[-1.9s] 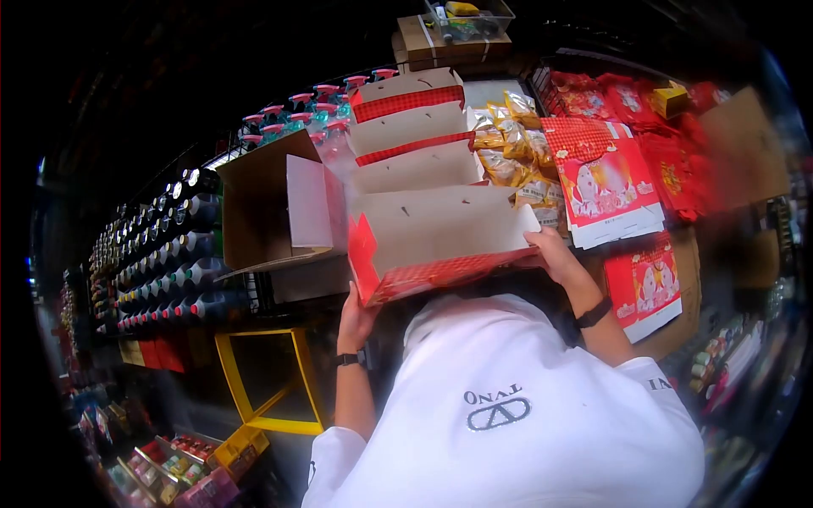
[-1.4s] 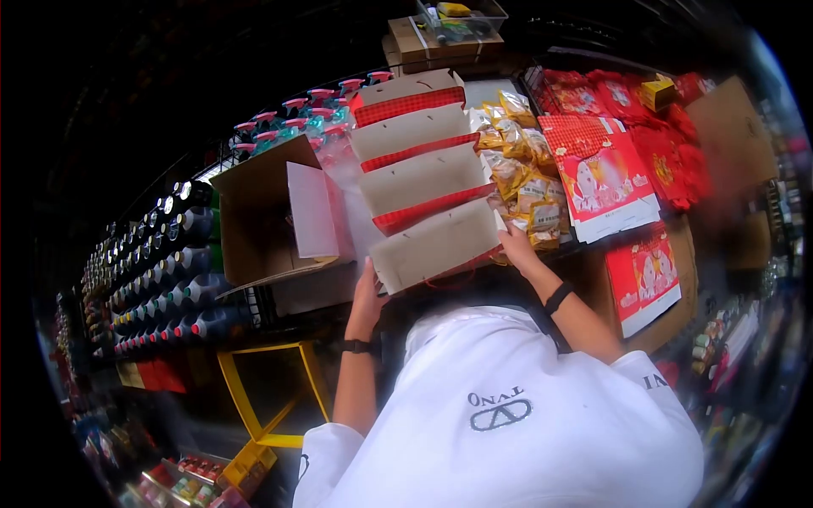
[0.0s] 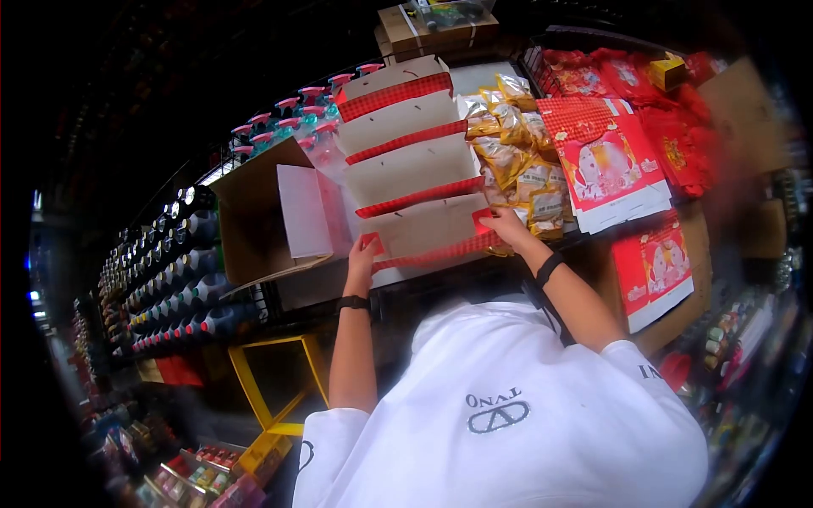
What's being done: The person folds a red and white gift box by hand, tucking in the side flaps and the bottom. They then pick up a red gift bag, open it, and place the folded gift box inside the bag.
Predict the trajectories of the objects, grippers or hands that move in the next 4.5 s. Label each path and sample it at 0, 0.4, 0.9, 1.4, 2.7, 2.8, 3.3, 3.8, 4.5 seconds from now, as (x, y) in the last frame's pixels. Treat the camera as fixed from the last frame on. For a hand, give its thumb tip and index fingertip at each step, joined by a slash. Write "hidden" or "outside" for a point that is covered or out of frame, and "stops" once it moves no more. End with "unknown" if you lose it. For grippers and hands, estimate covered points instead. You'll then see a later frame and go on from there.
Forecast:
left hand: (376, 236)/(377, 232) (362, 240)/(359, 227) (373, 236)/(369, 232) (378, 236)/(369, 227) (370, 229)/(359, 216) (366, 230)/(356, 216) (364, 229)/(359, 218) (366, 226)/(361, 213) (370, 207)/(354, 191)
right hand: (479, 217)/(478, 215) (484, 205)/(480, 208) (473, 219)/(485, 194) (472, 215)/(482, 177) (470, 189)/(484, 167) (469, 191)/(483, 168) (470, 190)/(478, 186) (472, 186)/(482, 184) (464, 183)/(468, 152)

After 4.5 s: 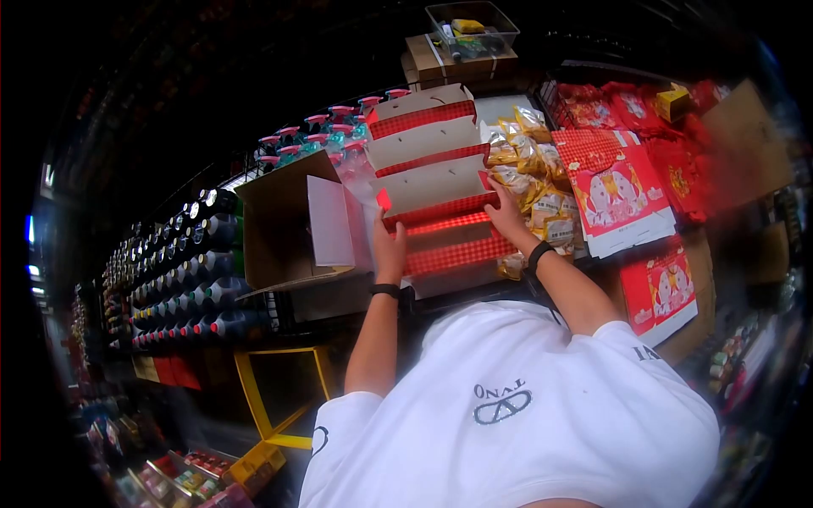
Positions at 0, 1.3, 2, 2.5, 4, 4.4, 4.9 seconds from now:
flat red gift box with rabbit print: (614, 190) (614, 190) (614, 190) (619, 192) (674, 171) (642, 168) (625, 204)
left hand: (397, 223)/(382, 206) (398, 266)/(394, 254) (390, 286)/(384, 276) (374, 305)/(372, 292) (603, 207)/(592, 190) (558, 232)/(551, 212) (524, 247)/(518, 232)
right hand: (486, 206)/(491, 177) (482, 244)/(481, 230) (483, 250)/(482, 231) (600, 251)/(617, 239) (712, 263)/(710, 254) (691, 247)/(685, 236) (691, 223)/(670, 201)

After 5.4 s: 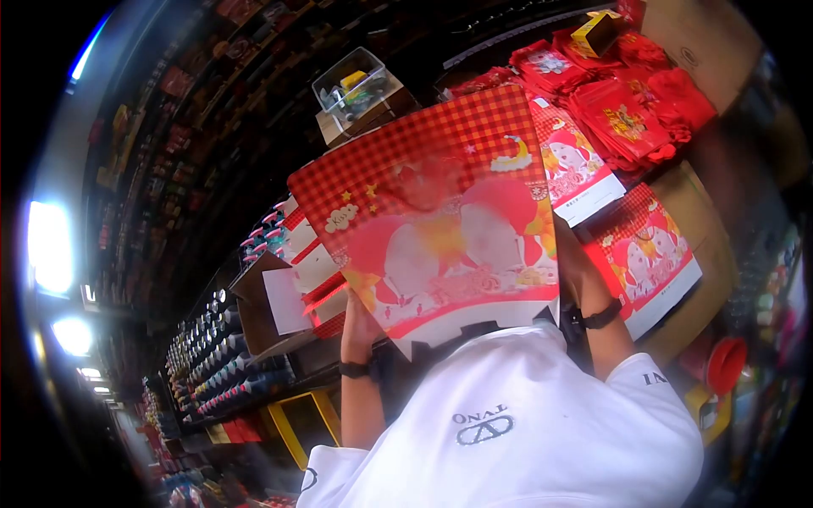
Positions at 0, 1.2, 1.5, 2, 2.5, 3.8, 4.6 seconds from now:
flat red gift box with rabbit print: (434, 222) (469, 248) (486, 265) (488, 262) (467, 260) (483, 256) (481, 252)
left hand: (342, 285)/(371, 263) (460, 275)/(463, 265) (447, 290)/(446, 284) (459, 284)/(461, 278) (460, 292)/(473, 280) (424, 299)/(434, 287) (425, 294)/(435, 285)
right hand: (542, 205)/(522, 199) (487, 271)/(478, 255) (505, 272)/(502, 264) (499, 272)/(492, 261) (506, 284)/(495, 274) (516, 285)/(500, 272) (526, 285)/(514, 272)

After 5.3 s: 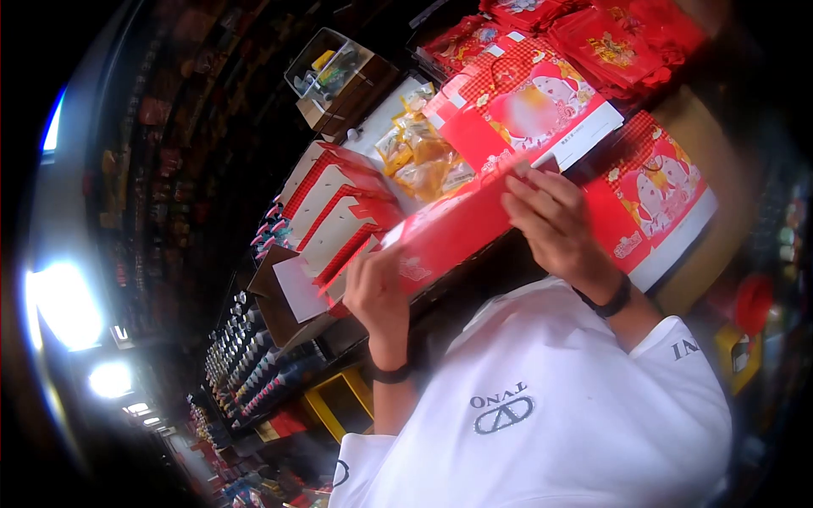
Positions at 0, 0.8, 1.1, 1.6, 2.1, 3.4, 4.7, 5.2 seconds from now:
flat red gift box with rabbit print: (451, 229) (403, 183) (390, 163) (438, 224) (428, 230) (372, 209) (406, 212) (435, 171)
left hand: (394, 255)/(397, 248) (390, 257)/(380, 255) (407, 259)/(394, 254) (421, 258)/(424, 245) (411, 256)/(420, 245) (242, 319)/(244, 307) (323, 324)/(323, 308) (368, 251)/(347, 236)
right hand: (519, 215)/(508, 197) (454, 196)/(451, 181) (473, 202)/(465, 180) (473, 250)/(451, 229) (493, 236)/(483, 222) (521, 196)/(518, 168) (548, 186)/(531, 156) (520, 201)/(510, 196)

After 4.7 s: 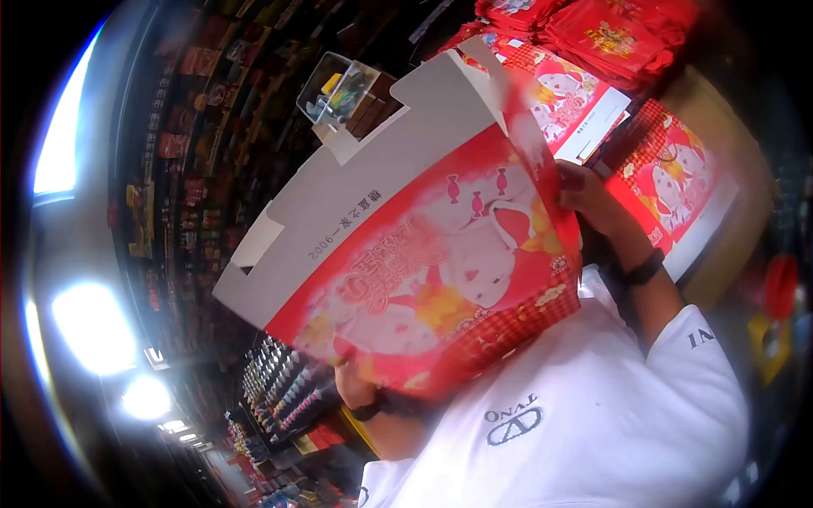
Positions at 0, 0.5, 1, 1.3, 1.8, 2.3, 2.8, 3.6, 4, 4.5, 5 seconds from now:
flat red gift box with rabbit print: (417, 235) (438, 195) (432, 214) (447, 203) (497, 185) (445, 217) (389, 241) (377, 234) (348, 221) (372, 233) (360, 228)
left hand: (348, 344)/(348, 329) (384, 275)/(364, 262) (429, 251)/(422, 245) (436, 247)/(437, 248) (460, 258)/(458, 262) (445, 262)/(447, 267) (388, 270)/(400, 270) (405, 302)/(401, 295) (375, 300)/(371, 293) (377, 317)/(377, 314) (385, 302)/(385, 299)
right hand: (553, 196)/(535, 167) (522, 217)/(514, 212) (510, 262)/(504, 249) (511, 252)/(503, 231) (514, 213)/(534, 172) (475, 239)/(470, 187) (420, 246)/(436, 236) (383, 237)/(406, 255) (407, 273)/(417, 240) (399, 262)/(403, 239) (383, 265)/(398, 251)

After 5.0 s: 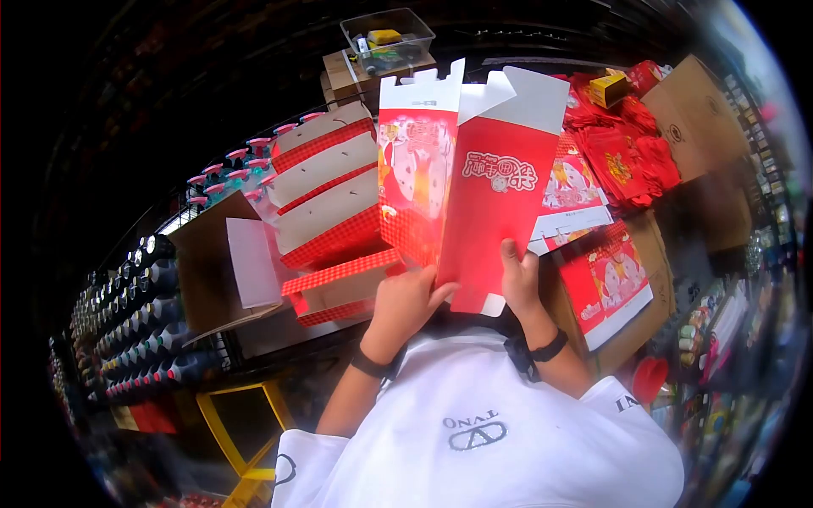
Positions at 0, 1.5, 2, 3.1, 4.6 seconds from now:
flat red gift box with rabbit print: (473, 188) (489, 176) (467, 175) (550, 124) (437, 263)
left hand: (448, 283)/(436, 280) (536, 267)/(511, 225) (486, 294)/(476, 276) (487, 201)/(449, 192) (473, 224)/(443, 195)
right hand: (504, 240)/(493, 234) (539, 250)/(520, 229) (515, 192)/(519, 191) (597, 231)/(600, 209) (563, 259)/(584, 219)

